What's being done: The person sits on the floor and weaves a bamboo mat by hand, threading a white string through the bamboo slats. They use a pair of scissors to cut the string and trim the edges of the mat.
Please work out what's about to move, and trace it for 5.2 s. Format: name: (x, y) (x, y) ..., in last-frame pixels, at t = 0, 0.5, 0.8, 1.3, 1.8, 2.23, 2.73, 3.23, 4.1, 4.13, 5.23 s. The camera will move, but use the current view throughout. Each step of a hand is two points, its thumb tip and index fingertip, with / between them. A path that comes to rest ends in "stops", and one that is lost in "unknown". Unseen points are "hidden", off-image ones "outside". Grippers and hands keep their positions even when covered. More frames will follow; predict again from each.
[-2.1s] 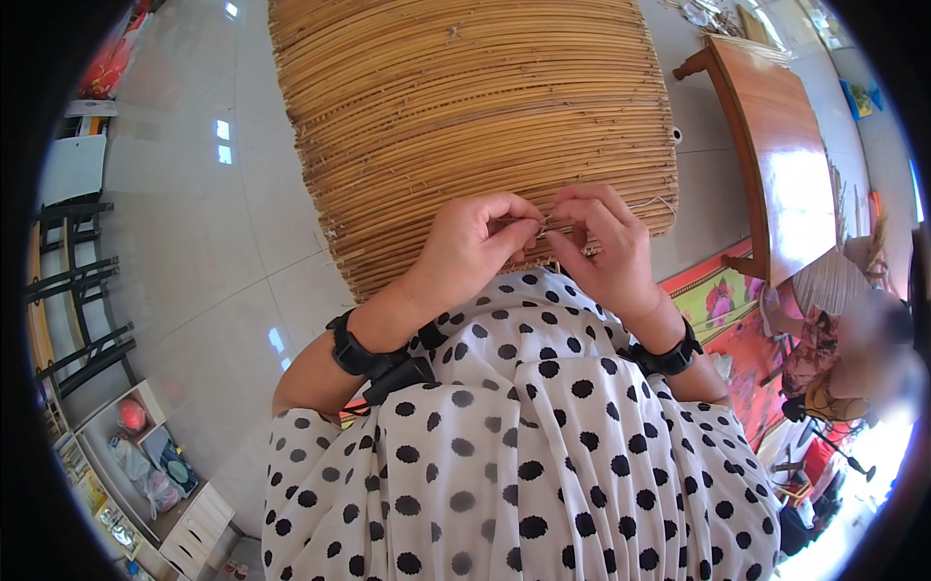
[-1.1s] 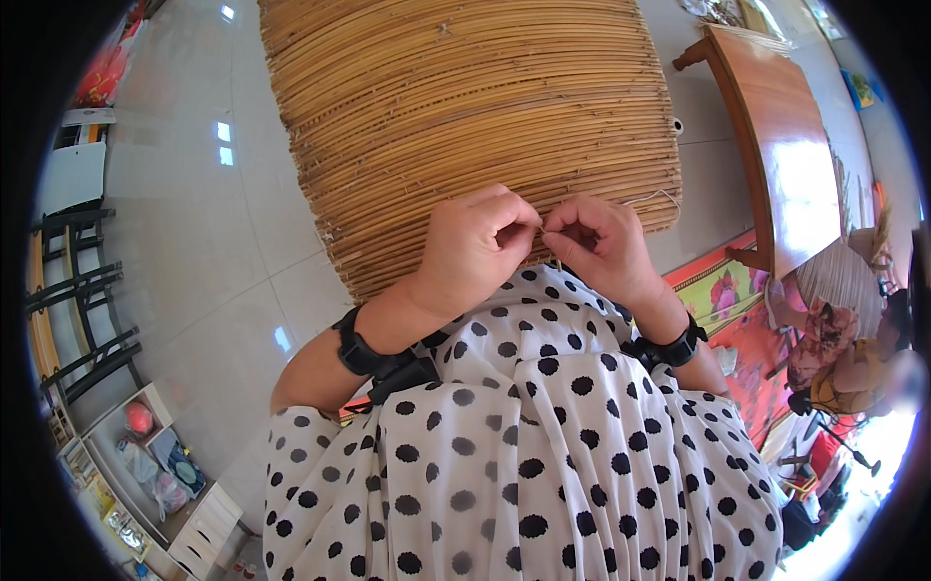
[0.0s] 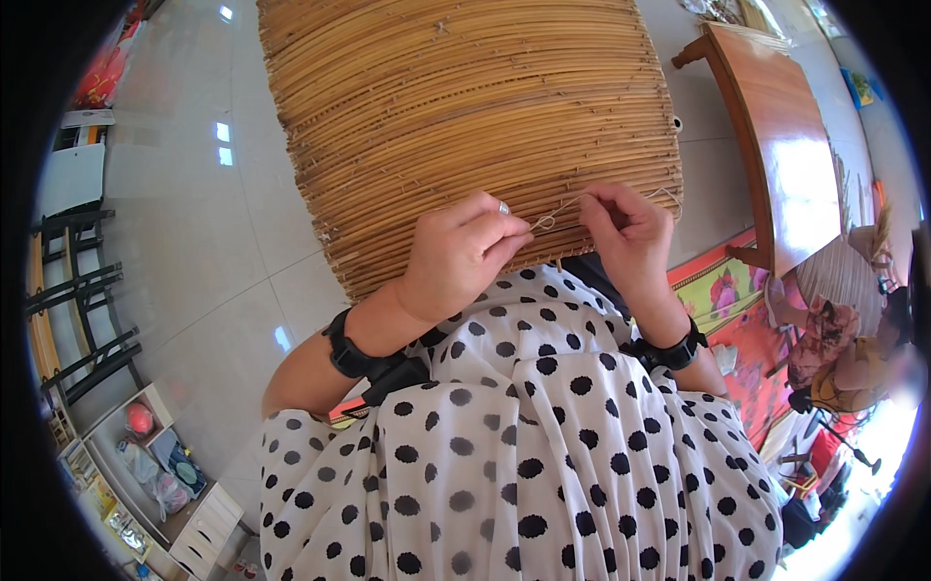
white string: (548, 221) (541, 233) (556, 233) (547, 234) (537, 232) (561, 250) (545, 248) (559, 243) (552, 240) (552, 240) (561, 240)
left hand: (524, 239)/(522, 228) (483, 258)/(476, 261) (511, 263)/(509, 260) (525, 265)/(515, 260) (515, 256)/(502, 246) (545, 275)/(542, 266) (543, 254)/(553, 242) (549, 250)/(549, 244) (537, 249)/(537, 246) (539, 248)/(538, 245) (544, 237)/(558, 230)
right hand: (584, 200)/(583, 198) (631, 200)/(633, 196) (613, 203)/(606, 206) (573, 220)/(573, 216) (575, 215)/(577, 212) (585, 229)/(585, 224) (567, 260)/(559, 245) (570, 244)/(568, 226) (562, 251)/(558, 240) (561, 252)/(557, 241) (567, 239)/(570, 229)

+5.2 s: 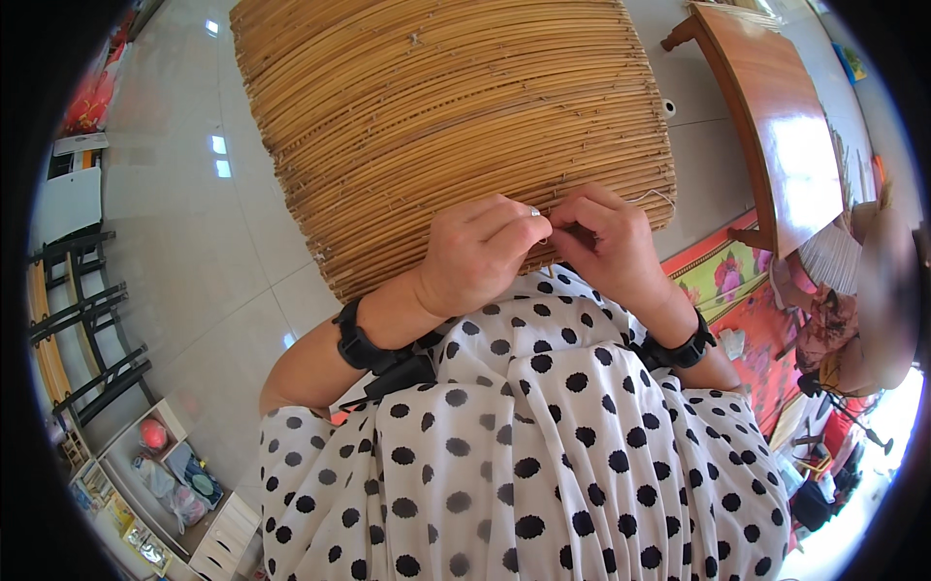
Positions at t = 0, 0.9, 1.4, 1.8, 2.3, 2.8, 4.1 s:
white string: (548, 237) (549, 241) (539, 266) (539, 244) (541, 262) (540, 266) (553, 248)
left hand: (531, 235)/(543, 228) (507, 269)/(508, 263) (521, 260)/(522, 257) (533, 242)/(534, 228) (535, 264)/(536, 253) (528, 260)/(531, 252) (535, 267)/(537, 264)
right hand: (556, 235)/(558, 224) (591, 234)/(595, 228) (567, 238)/(566, 240) (550, 263)/(547, 258) (554, 253)/(545, 227) (554, 289)/(551, 279) (568, 243)/(562, 236)

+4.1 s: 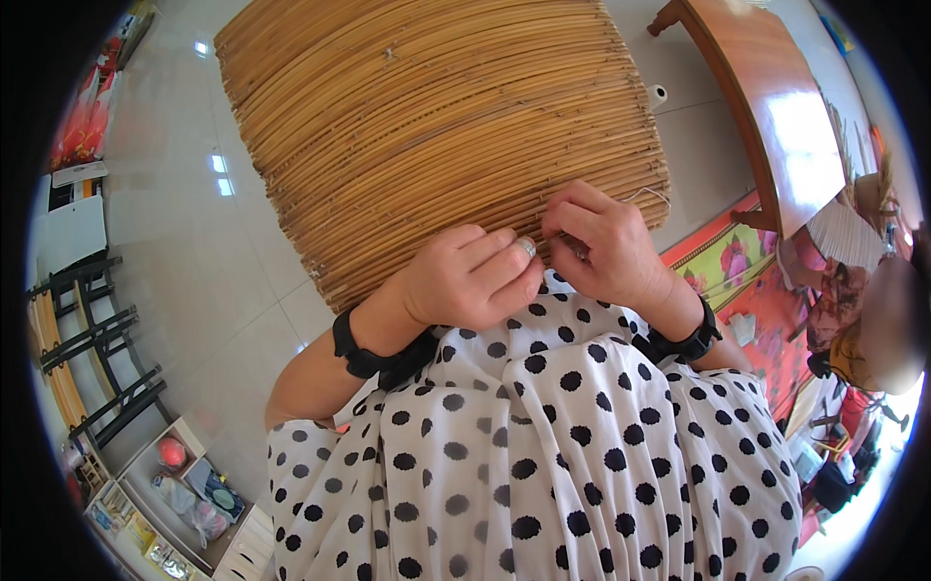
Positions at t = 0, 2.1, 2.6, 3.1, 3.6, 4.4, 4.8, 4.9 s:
white string: (544, 247) (542, 252) (527, 249) (529, 263) (534, 259) (545, 239) (539, 246) (538, 246)
left hand: (526, 268)/(528, 265) (537, 256)/(531, 244) (529, 251)/(525, 244) (515, 262)/(513, 256) (513, 251)/(511, 249) (515, 245)/(530, 236) (476, 274)/(485, 266) (483, 274)/(491, 266)
right hand: (559, 240)/(552, 234) (570, 251)/(563, 244) (555, 258)/(547, 244) (556, 273)/(547, 265) (553, 257)/(546, 246) (562, 246)/(563, 236) (594, 233)/(596, 227) (585, 236)/(587, 229)

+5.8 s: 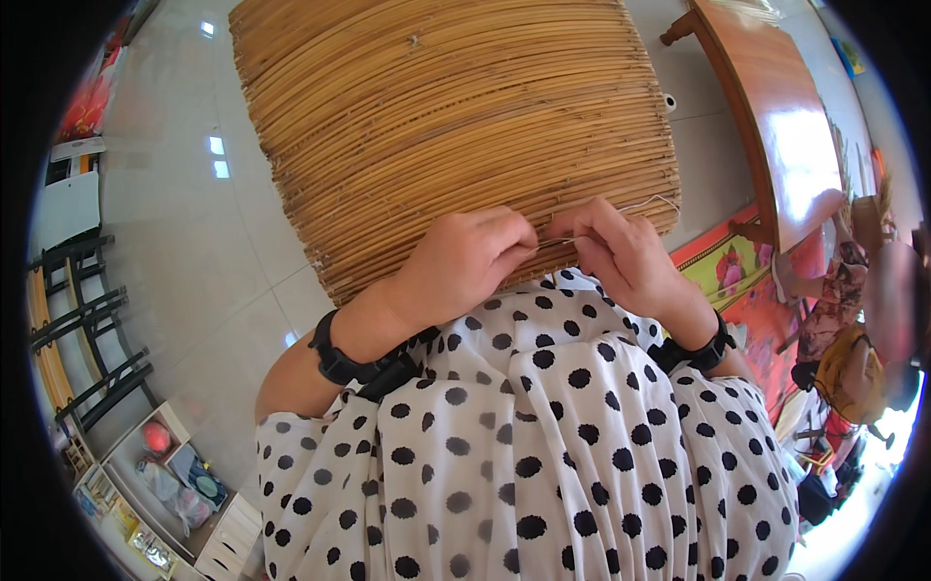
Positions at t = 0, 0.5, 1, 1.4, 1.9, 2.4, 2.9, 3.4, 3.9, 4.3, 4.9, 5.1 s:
white string: (553, 241) (554, 235) (554, 240) (544, 236) (546, 234) (554, 247) (546, 237) (552, 228) (552, 228) (550, 239) (554, 265) (561, 265)
left hand: (530, 252)/(525, 245) (546, 242)/(534, 225) (547, 258)/(553, 243) (538, 243)/(543, 236) (536, 238)/(539, 237) (540, 245)/(527, 240) (515, 246)/(517, 244) (540, 237)/(547, 230) (535, 239)/(546, 232) (521, 242)/(527, 234) (527, 284)/(522, 278) (530, 292)/(525, 288)
right hand: (574, 248)/(574, 235) (576, 237)/(575, 226) (564, 244)/(565, 234) (572, 239)/(569, 221) (564, 242)/(556, 234) (573, 246)/(567, 243) (568, 242)/(559, 230) (561, 241)/(553, 225) (565, 239)/(559, 228) (587, 245)/(582, 234) (580, 263)/(579, 260) (579, 259)/(578, 257)

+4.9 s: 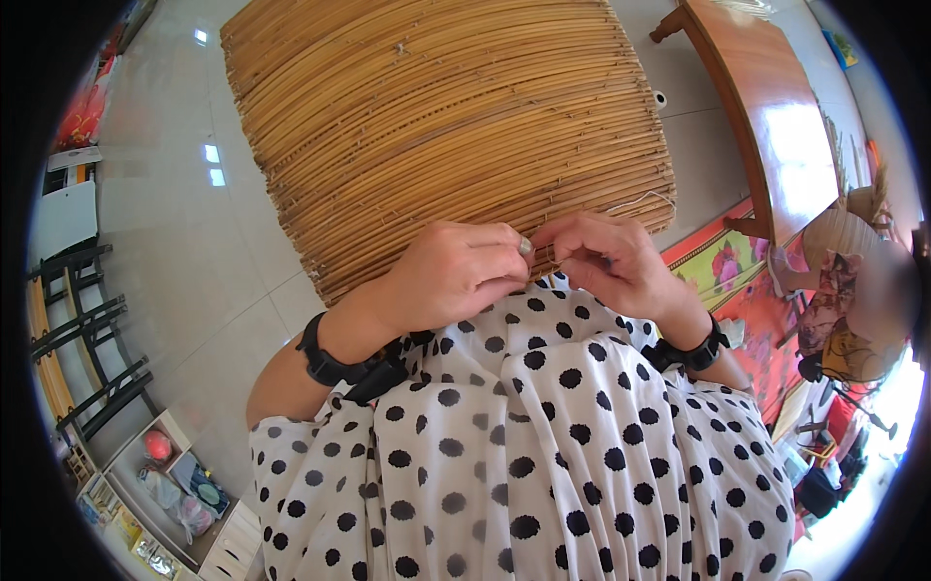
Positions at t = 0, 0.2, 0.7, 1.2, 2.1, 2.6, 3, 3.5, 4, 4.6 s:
white string: (544, 264) (551, 264) (536, 254) (545, 243) (519, 242) (519, 242) (519, 242) (519, 242) (519, 242) (532, 230)
yellow and green thread snips: hidden hidden hidden hidden hidden hidden (644, 269) (758, 144) (323, 161) (473, 253)
left hand: (517, 284)/(513, 278) (521, 292)/(516, 288) (511, 271)/(501, 264) (543, 252)/(545, 237) (470, 251)/(508, 208) (460, 215)/(488, 179) (418, 210)/(428, 156) (459, 211)/(442, 130) (357, 149)/(407, 115) (470, 275)/(456, 231)
right hand: (570, 262)/(569, 259) (569, 258)/(568, 257) (568, 260)/(563, 253) (571, 225)/(565, 220) (631, 313)/(630, 315) (605, 310)/(608, 316) (635, 274)/(637, 278) (731, 175)/(739, 167) (543, 216)/(545, 187) (554, 240)/(557, 236)

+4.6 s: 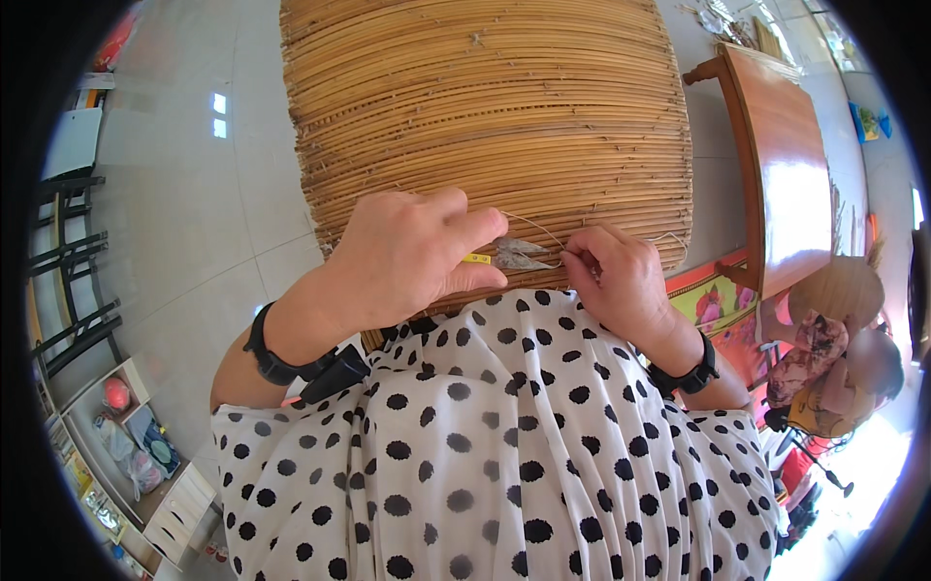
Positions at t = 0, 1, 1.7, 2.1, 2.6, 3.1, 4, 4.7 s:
white string: (556, 244) (567, 249) (516, 249) (554, 236) (567, 243) (566, 241) hidden hidden
yellow and green thread snips: (498, 256) (540, 257) (467, 212) (491, 250) (533, 267) (498, 239) (425, 185) (441, 238)
left hand: (490, 277)/(484, 231) (529, 269)/(513, 249) (478, 235)/(452, 197) (488, 274)/(477, 237) (529, 279)/(513, 256) (529, 274)/(509, 257) (432, 204)/(420, 166) (425, 244)/(429, 222)
right hand: (571, 257)/(575, 253) (574, 255)/(578, 249) (539, 271)/(542, 262) (581, 254)/(586, 251) (581, 258)/(587, 251) (581, 257)/(585, 249) (692, 235)/(695, 227) (625, 214)/(626, 208)

